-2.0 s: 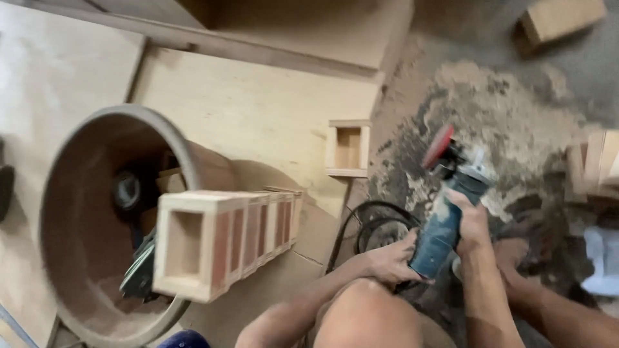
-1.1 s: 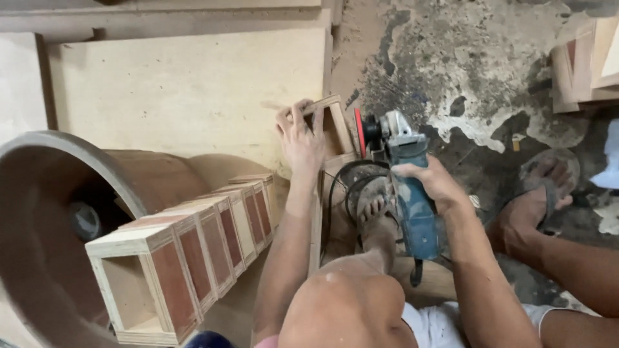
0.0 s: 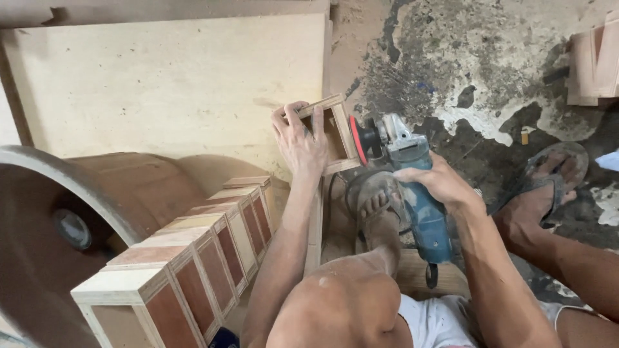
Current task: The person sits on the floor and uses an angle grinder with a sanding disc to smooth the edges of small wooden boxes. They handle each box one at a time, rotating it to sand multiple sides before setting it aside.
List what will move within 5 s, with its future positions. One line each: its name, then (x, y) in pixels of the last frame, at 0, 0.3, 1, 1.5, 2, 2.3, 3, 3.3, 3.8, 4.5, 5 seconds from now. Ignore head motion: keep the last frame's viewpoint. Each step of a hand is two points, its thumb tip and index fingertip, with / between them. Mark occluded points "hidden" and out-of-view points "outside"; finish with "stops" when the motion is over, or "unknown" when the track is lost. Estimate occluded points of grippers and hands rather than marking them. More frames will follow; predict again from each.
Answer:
blue angle grinder with red sanding disc: (414, 180) (409, 169) (402, 151) (419, 175) (420, 174) (417, 183) (411, 169) (403, 142) (423, 187) (445, 179) (420, 177)
small open plywood box: (327, 135) (328, 136) (329, 137) (324, 139) (327, 137) (327, 135) (328, 135) (327, 138) (327, 137) (317, 114) (321, 122)
left hand: (319, 109)/(306, 109) (317, 109)/(306, 108) (319, 110)/(307, 109) (316, 115)/(311, 111) (321, 110)/(307, 110) (320, 109)/(306, 108) (322, 107)/(308, 107) (323, 108)/(309, 107) (315, 112)/(305, 110) (342, 140)/(345, 95) (317, 113)/(308, 99)
right hand: (391, 173)/(399, 166) (386, 162)/(393, 155) (399, 140)/(406, 133) (396, 168)/(407, 146) (400, 165)/(406, 154) (395, 178)/(401, 168) (388, 165)/(395, 153) (380, 141)/(388, 129) (402, 180)/(412, 162) (437, 172)/(451, 158) (395, 170)/(402, 158)

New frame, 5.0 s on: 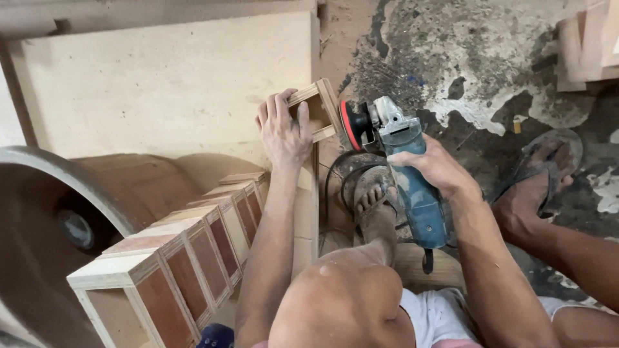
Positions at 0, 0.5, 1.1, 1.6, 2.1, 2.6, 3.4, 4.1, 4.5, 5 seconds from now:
blue angle grinder with red sanding disc: (408, 166) (403, 156) (394, 133) (408, 181) (443, 168) (427, 168) (401, 170) (391, 157) (383, 133) (385, 139)
left hand: (305, 107)/(296, 94) (305, 104)/(297, 93) (305, 105)/(297, 94) (306, 108)/(298, 96) (338, 106)/(307, 89) (297, 101)/(282, 82) (292, 115)/(291, 89) stops
right hand: (383, 160)/(391, 148) (379, 152)/(385, 142) (384, 125)/(391, 120) (385, 170)/(395, 159) (419, 160)/(437, 146) (399, 164)/(414, 148) (379, 162)/(385, 149) (366, 150)/(373, 140) (358, 130)/(367, 120) (359, 136)/(367, 129)

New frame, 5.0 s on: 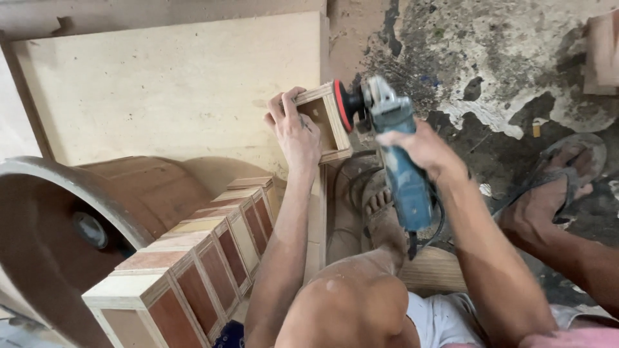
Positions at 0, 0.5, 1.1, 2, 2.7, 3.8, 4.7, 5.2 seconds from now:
blue angle grinder with red sanding disc: (399, 147) (413, 178) (410, 187) (435, 168) (443, 186) (412, 160) (410, 160) (414, 188)
left hand: (300, 120)/(302, 92) (298, 121)/(300, 95) (302, 120)/(301, 94) (297, 106)/(302, 77) (350, 152)/(315, 93) (316, 119)/(308, 108) stops
right hand: (371, 144)/(379, 135) (390, 172)/(399, 159) (384, 176)/(394, 164) (413, 159)/(459, 138) (414, 177)/(429, 157) (388, 153)/(394, 143) (396, 150)/(405, 143) (385, 175)/(395, 165)

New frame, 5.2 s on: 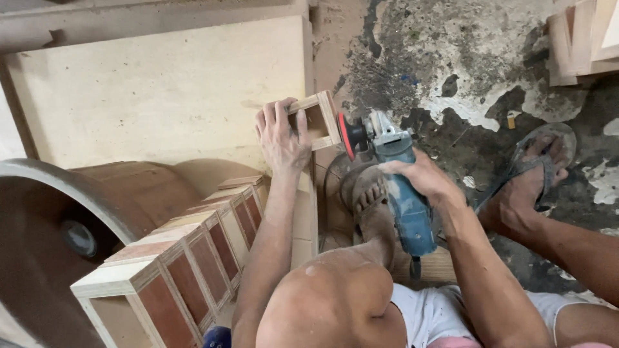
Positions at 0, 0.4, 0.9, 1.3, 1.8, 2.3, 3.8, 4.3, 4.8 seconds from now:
blue angle grinder with red sanding disc: (399, 178) (412, 175) (399, 176) (395, 174) (392, 162) (387, 147) (398, 179) (393, 165) (419, 152)
left hand: (302, 112)/(294, 104) (304, 121)/(292, 109) (303, 108)/(290, 113) (300, 108)/(291, 112) (301, 107)/(290, 113) (301, 106)/(291, 112) (303, 107)/(291, 112) (300, 103)/(286, 109) (324, 110)/(282, 91)
right hand: (371, 165)/(380, 157) (388, 161)/(400, 151) (374, 168)/(384, 155) (371, 164)/(381, 156) (365, 155)/(377, 146) (362, 140)/(370, 132) (371, 168)/(380, 160) (365, 154)/(374, 146) (387, 145)/(402, 133)

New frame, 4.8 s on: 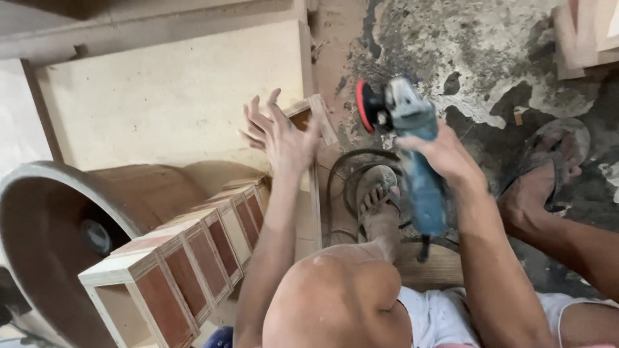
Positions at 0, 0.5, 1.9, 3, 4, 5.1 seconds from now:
blue angle grinder with red sanding disc: (416, 150) (443, 160) (384, 158) (438, 170) (431, 161) (399, 160)
small open plywood box: (306, 126) (288, 132) (303, 135) (295, 136) hidden hidden
small open plywood box: (133, 300) (133, 300) (133, 300) (133, 300) (133, 300) (299, 118)
left hand: (319, 111)/(279, 93) (321, 109)/(302, 105) (298, 114)/(280, 122) (320, 115)/(280, 109) outside/(56, 329) (290, 102)/(279, 88)
right hand: (382, 143)/(399, 132) (409, 152)/(431, 137) (360, 151)/(370, 142) (422, 156)/(438, 142) (413, 154)/(420, 130) (389, 148)/(400, 136)

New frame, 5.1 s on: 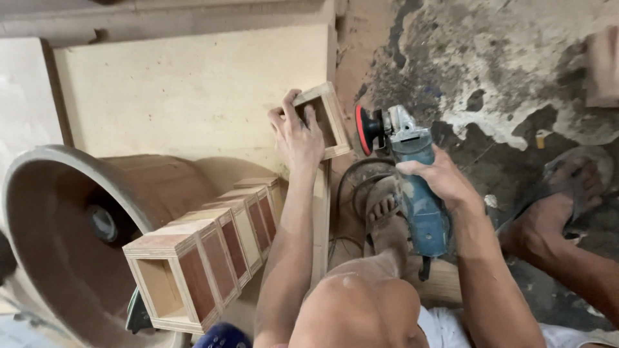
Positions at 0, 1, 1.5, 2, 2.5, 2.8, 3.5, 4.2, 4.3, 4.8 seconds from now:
blue angle grinder with red sanding disc: (416, 176) (406, 179) (393, 145) (402, 165) (441, 193) (444, 184) (440, 187) (413, 179) (413, 179) (409, 173)
small open plywood box: (316, 124) (315, 126) (317, 128) (317, 125) (313, 122) (307, 115) (303, 105) (323, 129) stops
left hand: (310, 108)/(300, 93) (298, 120)/(284, 101) (297, 119)/(285, 99) (298, 120)/(286, 100) (325, 102)/(276, 96) (332, 103)/(307, 90) (313, 95)/(279, 78) (315, 118)/(308, 110) stops
right hand: (408, 163)/(419, 152) (379, 169)/(388, 157) (366, 140)/(378, 127) (368, 164)/(381, 149) (433, 183)/(452, 167) (431, 183)/(453, 170) (431, 172)/(451, 164) (391, 169)/(396, 158) (393, 170)/(398, 159) (384, 163)/(391, 153)

